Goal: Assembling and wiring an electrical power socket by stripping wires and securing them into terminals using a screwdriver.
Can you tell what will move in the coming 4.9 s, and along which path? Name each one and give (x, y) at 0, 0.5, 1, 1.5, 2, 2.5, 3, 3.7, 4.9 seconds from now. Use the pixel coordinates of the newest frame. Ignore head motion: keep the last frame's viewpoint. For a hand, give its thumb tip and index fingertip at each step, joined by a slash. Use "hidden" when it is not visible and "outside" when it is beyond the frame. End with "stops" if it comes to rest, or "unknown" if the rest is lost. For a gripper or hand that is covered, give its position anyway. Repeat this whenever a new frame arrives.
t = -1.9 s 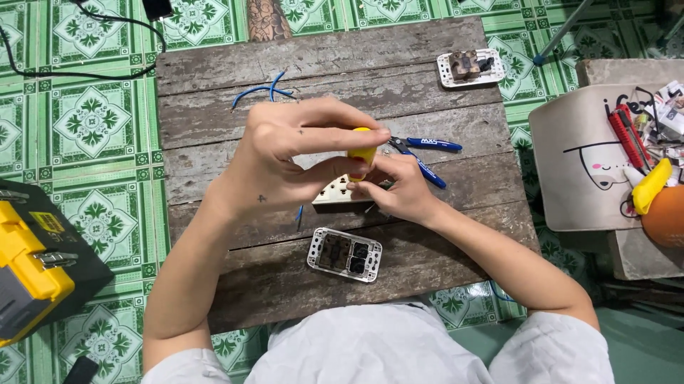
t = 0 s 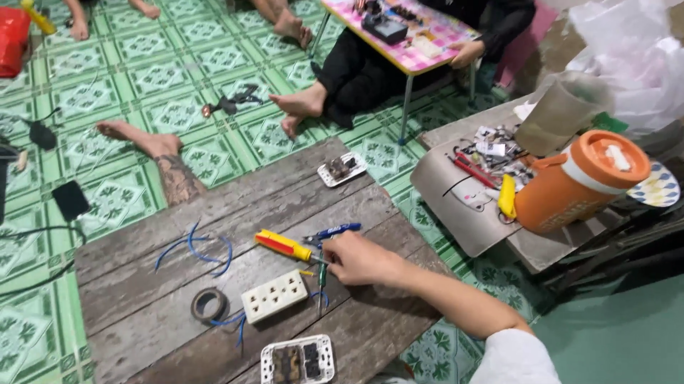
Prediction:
yellow and red screwdriver: (299, 252) (283, 261) (258, 245) (277, 241) (260, 257) (265, 248) (256, 259) (265, 267) (223, 295)
right hand: (332, 267)/(332, 264) (329, 271)/(330, 265) (312, 261)/(301, 249) (317, 252)/(309, 237) (310, 255)/(306, 248) (313, 248)/(310, 238) (325, 240)/(317, 240) (313, 254)/(312, 250) (303, 277)/(292, 239)

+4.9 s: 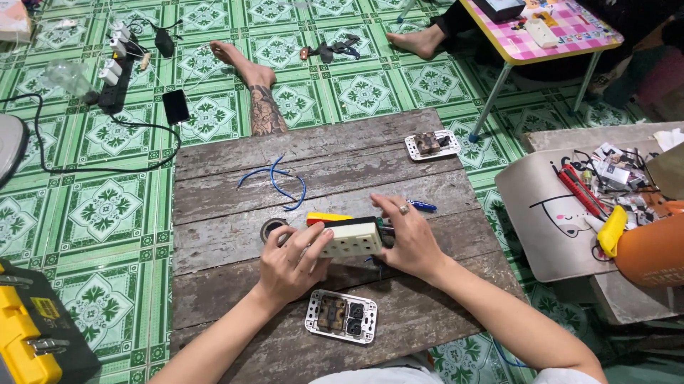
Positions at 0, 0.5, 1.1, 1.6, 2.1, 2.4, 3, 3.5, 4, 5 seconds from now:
cream three-outlet socket box with blue wires: (348, 238) (354, 232) (353, 226) (350, 251) (352, 239) (356, 255) (359, 244) (359, 237) (366, 220) (363, 213)
left hand: (330, 248)/(333, 229) (332, 246)/(322, 213) (317, 233)/(318, 221) (312, 260)/(313, 246) (308, 245)/(310, 235) (313, 264)/(317, 254) (306, 247)/(308, 253) (302, 242)/(308, 241) (307, 237)/(290, 199) (300, 227)/(298, 224)
right hand: (367, 236)/(369, 197) (373, 232)/(368, 214) (368, 234)/(368, 204) (371, 248)/(359, 227) (376, 241)/(364, 217) (374, 253)/(362, 226) (375, 249)/(367, 218) (373, 244)/(369, 211) (375, 237)/(377, 197) (373, 231)/(378, 191)

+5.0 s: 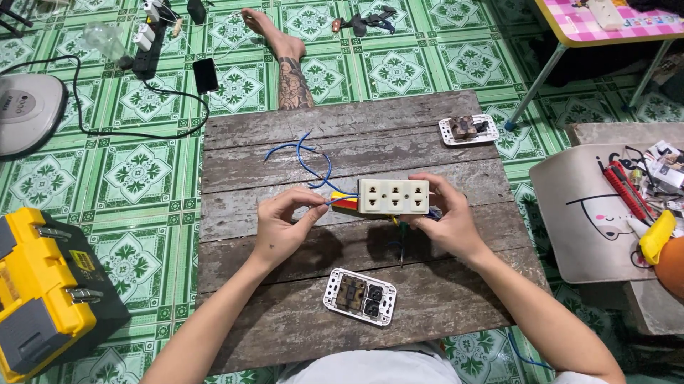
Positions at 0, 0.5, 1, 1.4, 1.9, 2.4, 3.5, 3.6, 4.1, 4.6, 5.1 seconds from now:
cream three-outlet socket box with blue wires: (393, 196) (391, 199) (392, 198) (389, 200) (389, 195) (393, 201) (405, 176) (401, 177) (395, 182) stops
blue-handled wire cutters: (434, 210) (434, 210) (434, 210) (434, 210) (434, 210) (434, 210) hidden hidden (438, 198) (447, 184) (463, 195)
left hand: (328, 205)/(326, 202) (326, 206)/(321, 197) (319, 201)/(321, 193) (319, 200)/(315, 180) (322, 202)/(313, 182) (324, 202)/(325, 189) (325, 214)/(325, 191) (325, 215)/(326, 192) (327, 215)/(326, 193) (326, 211)/(327, 194) (351, 201)/(351, 189)
right hand: (401, 216)/(411, 174) (397, 217)/(410, 176) (398, 217)/(411, 175) (393, 220)/(404, 180) (390, 216)/(404, 178) (398, 216)/(414, 181) (409, 195)/(431, 165) (404, 198)/(425, 167) (434, 200)/(431, 175) (457, 182)/(457, 171) (490, 152)/(483, 105)

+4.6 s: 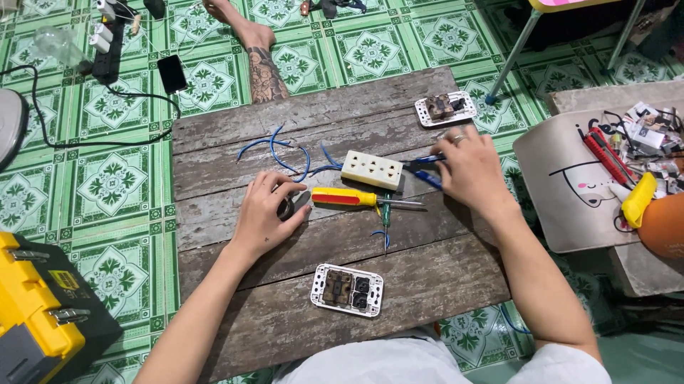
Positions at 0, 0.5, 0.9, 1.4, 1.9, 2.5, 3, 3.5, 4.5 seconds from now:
cream three-outlet socket box with blue wires: (372, 171) (372, 171) (374, 169) (374, 168) (364, 161) (365, 156) stops
blue-handled wire cutters: (423, 170) (433, 182) stops
white socket plate with one black switch: (445, 108) (445, 108) (432, 114) (375, 137) (268, 146) (278, 152) (268, 147) (282, 151) (194, 148)
left hand: (306, 206)/(304, 189) (329, 194)/(329, 182) (353, 184)/(360, 152) (358, 162)/(348, 116) (299, 166)/(277, 147) (307, 177)/(283, 151) (297, 170)/(271, 149) (306, 179)/(281, 149) (225, 168)/(199, 153)
right hand: (437, 166)/(436, 154) (469, 131)/(458, 84) (452, 131)/(442, 98) (387, 125)/(361, 116) (359, 178)/(364, 140) (357, 170)/(368, 140) (358, 171)/(367, 141) (359, 169)/(373, 139) (311, 194)/(308, 175)

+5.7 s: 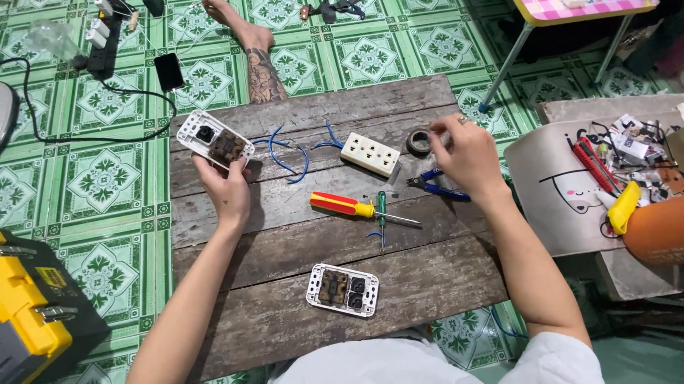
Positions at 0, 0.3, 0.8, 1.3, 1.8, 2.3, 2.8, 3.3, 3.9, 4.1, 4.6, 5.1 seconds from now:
cream three-outlet socket box with blue wires: (370, 155) (370, 155) (370, 155) (370, 155) (370, 155) (370, 155) (370, 155) (368, 158) (369, 173) stops
white socket plate with one black switch: (215, 141) (228, 141) (230, 144) (230, 142) (232, 140) (233, 140) (234, 142) (236, 144) (270, 160) (283, 166) (289, 169) (289, 170)
left hand: (238, 159)/(217, 145) (247, 159)/(229, 143) (248, 161)/(234, 148) (248, 161)/(232, 144) (249, 159)/(234, 142) (250, 160)/(234, 142) (250, 162)/(235, 144) (255, 162)/(238, 147) (300, 180)/(264, 144) (304, 187)/(270, 146) (305, 194)/(279, 150) (305, 194)/(280, 151)
right hand: (430, 139)/(432, 129) (401, 156)/(414, 149) (385, 170)/(393, 160) (388, 174)/(401, 168) (389, 171)/(397, 166) (387, 172)/(396, 165) (385, 176)/(401, 172) (389, 174)/(406, 172) (389, 187)/(401, 175) (375, 190)/(378, 172) stops

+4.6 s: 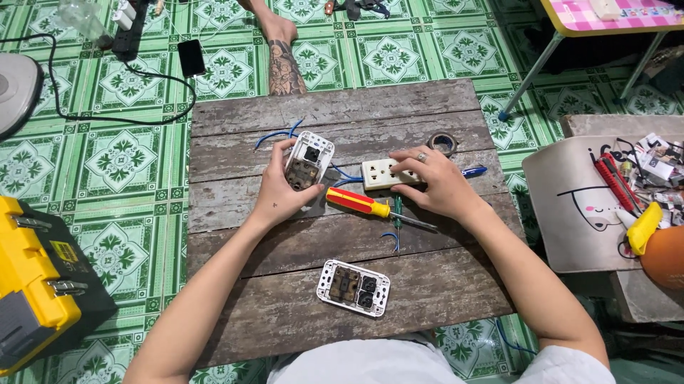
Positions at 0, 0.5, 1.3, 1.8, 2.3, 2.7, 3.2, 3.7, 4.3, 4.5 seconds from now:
cream three-outlet socket box with blue wires: (390, 173) (390, 174) (392, 174) (392, 173) (407, 168) (408, 160) (406, 163) (394, 174) (412, 170) (412, 170)
white socket plate with one black switch: (308, 161) (308, 162) (309, 162) (312, 163) (313, 163) (323, 176) (329, 190) stops
left hand: (322, 187)/(299, 141) (322, 187)/(300, 142) (321, 189)/(303, 144) (321, 191)/(308, 146) (321, 190)/(309, 141) (324, 201)/(328, 150) (318, 209)/(335, 176) (325, 208)/(336, 174) (331, 189)/(332, 173) (338, 185)/(337, 177)
right hand: (393, 187)/(395, 173) (394, 188)/(395, 173) (394, 187)/(397, 173) (396, 187)/(396, 167) (411, 184)/(406, 153) (416, 170)/(410, 151) (395, 180)/(394, 145) (372, 179)/(366, 170) (356, 180)/(348, 179) (358, 178)/(349, 178)

